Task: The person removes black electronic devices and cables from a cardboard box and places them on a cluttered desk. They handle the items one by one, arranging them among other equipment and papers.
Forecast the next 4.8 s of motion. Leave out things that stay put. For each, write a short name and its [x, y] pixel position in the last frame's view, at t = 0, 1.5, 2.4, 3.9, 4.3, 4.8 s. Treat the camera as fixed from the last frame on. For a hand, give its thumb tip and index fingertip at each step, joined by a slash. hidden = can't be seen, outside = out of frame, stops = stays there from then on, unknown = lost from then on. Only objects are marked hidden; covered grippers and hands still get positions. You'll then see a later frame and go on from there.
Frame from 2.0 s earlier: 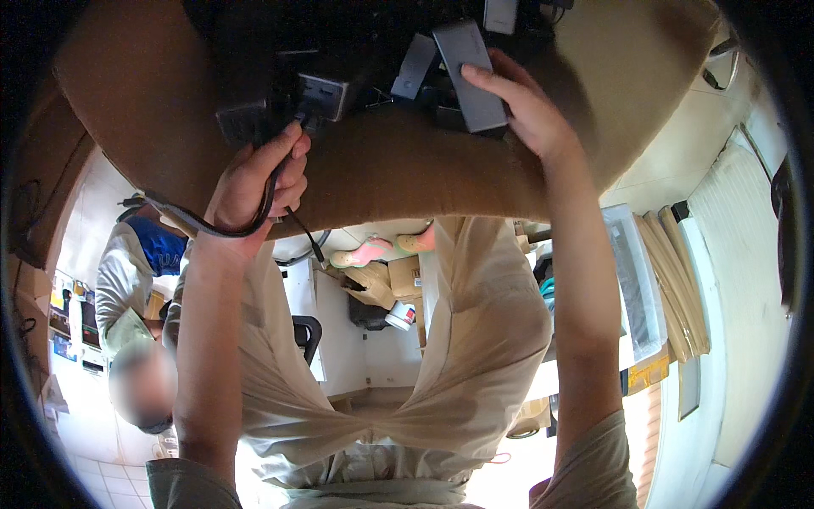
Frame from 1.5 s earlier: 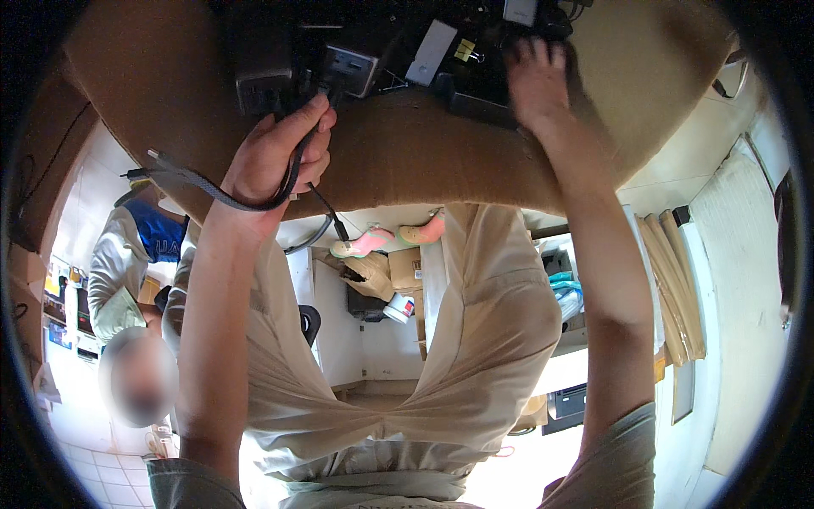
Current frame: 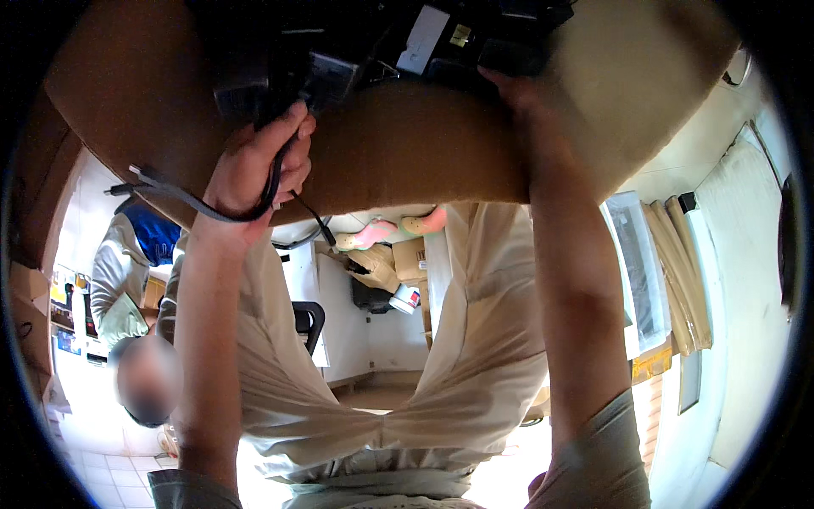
bunch of dark power banks with cables: [290, 79] [298, 84] [307, 81] [306, 79] [305, 83] [321, 82]
long black power bank: [460, 75] [508, 111] [478, 74] stops
black power bank with cable: hidden hidden hidden [495, 84] [517, 103] [370, 76]
left hand: [304, 108]/[304, 137] [308, 112]/[311, 139] [299, 114]/[301, 137] [305, 111]/[310, 131] [321, 111]/[327, 123] [331, 104]/[346, 120]
right hand: [478, 69]/[499, 66] [547, 111]/[538, 118] [531, 93]/[545, 62] [508, 79]/[510, 88] [537, 114]/[538, 111] [366, 117]/[374, 106]

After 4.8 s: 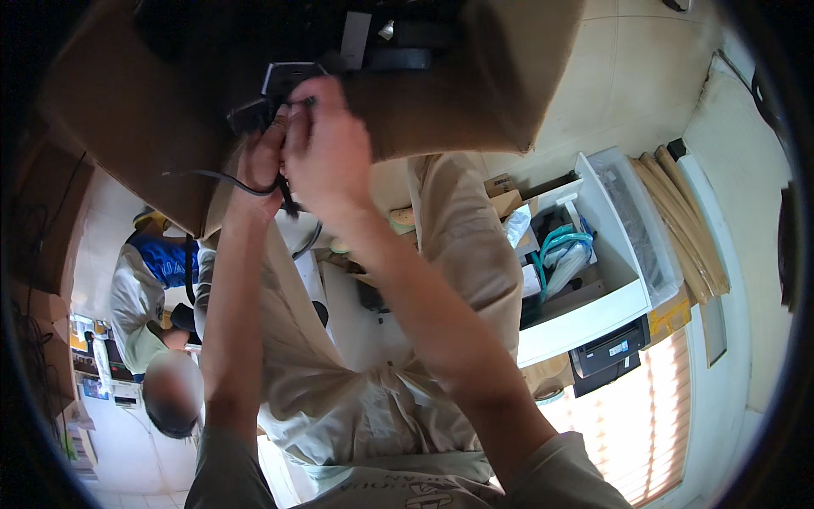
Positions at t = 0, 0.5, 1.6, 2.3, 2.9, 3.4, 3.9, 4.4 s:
bunch of dark power banks with cables: [270, 95] [271, 87] [274, 85] [244, 119] [296, 426] [161, 393] outside [128, 505]
black power bank with cable: [295, 81] [292, 94] [298, 84] [278, 104] hidden hidden outside hidden
pair of dark power banks with cables: hidden hidden hidden [508, 195] [603, 442] outside hidden hidden
left hand: [281, 111]/[295, 121] [263, 109]/[283, 110] [291, 123]/[291, 142] [256, 185]/[266, 209] [316, 428]/[338, 426] [192, 405]/[204, 404] outside outside
right hand: [298, 112]/[303, 102] [276, 165]/[276, 127] outside [505, 302]/[506, 284] [586, 454]/[586, 421] outside unknown

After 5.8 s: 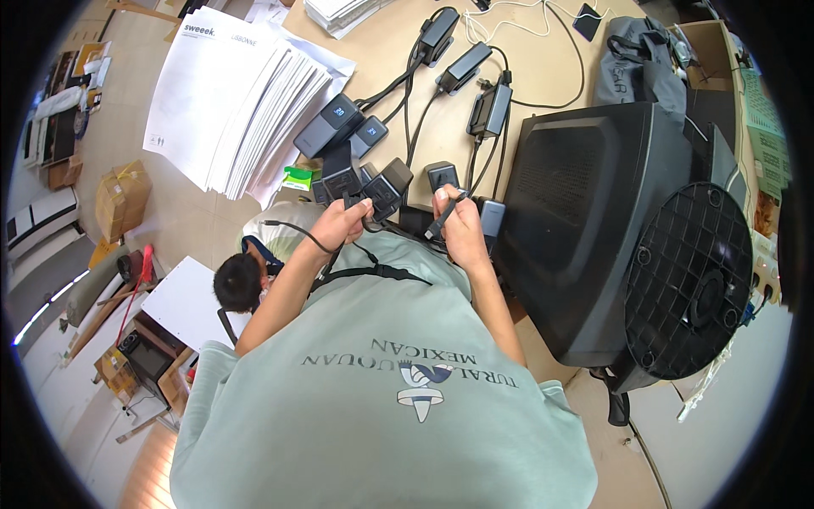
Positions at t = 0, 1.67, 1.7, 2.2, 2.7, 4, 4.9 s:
black power bank with cable: [389, 186] [356, 157] [355, 157] [387, 143] [383, 140] [381, 165] [381, 165]
slim gray power bank with display: [365, 137] [365, 137] [365, 137] [365, 137] [365, 137] [375, 109] [371, 140]
thick gray power bank with display: [327, 126] [327, 126] [327, 126] [327, 126] [327, 126] hidden [343, 115]
left hand: [370, 200]/[367, 220] [393, 183]/[401, 183] [394, 184]/[402, 186] [382, 199]/[403, 211] [319, 222]/[333, 226] [374, 124]/[347, 98] [354, 134]/[342, 87]
right hand: [439, 189]/[440, 215] [347, 184]/[361, 150] [349, 183]/[362, 150] [388, 157]/[392, 119] [395, 141]/[398, 111] [391, 117]/[415, 90] [377, 124]/[394, 120]

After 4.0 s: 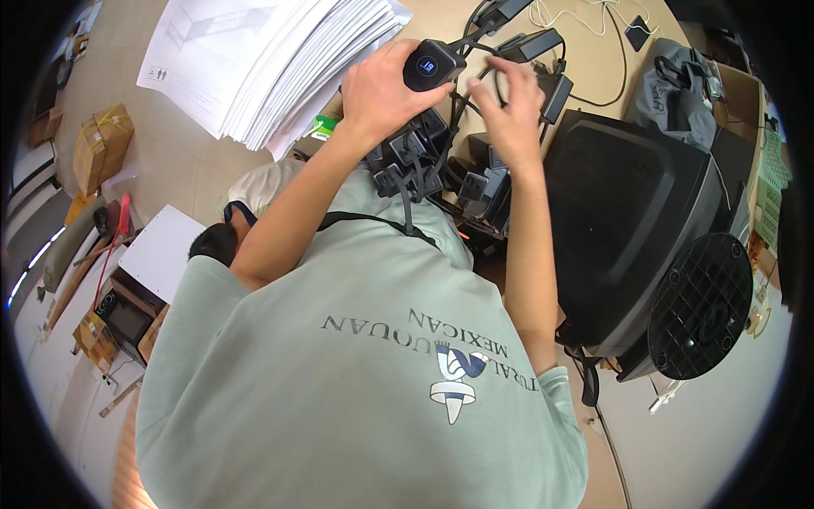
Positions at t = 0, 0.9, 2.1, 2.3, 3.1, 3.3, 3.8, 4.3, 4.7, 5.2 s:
slim gray power bank with display: [430, 66] [408, 96] stops
thick gray power bank with display: hidden [401, 66] [393, 70] [395, 70] [396, 70] [395, 69] [380, 76] stops
left hand: [448, 87]/[419, 50] [407, 90]/[405, 35] [399, 94]/[396, 35] [399, 93]/[395, 35] [401, 92]/[396, 34] [409, 86]/[400, 32] [479, 20]/[506, 1] [480, 23]/[500, 8] [472, 33]/[499, 17] [378, 149]/[388, 131]
right hand: [469, 85]/[494, 61] [424, 82]/[438, 80] [466, 59]/[459, 64] [454, 62]/[449, 67] [516, 45]/[497, 41] [489, 29]/[473, 26] [480, 23]/[466, 20] [478, 20]/[465, 19] [462, 86]/[458, 72] [432, 149]/[438, 111]

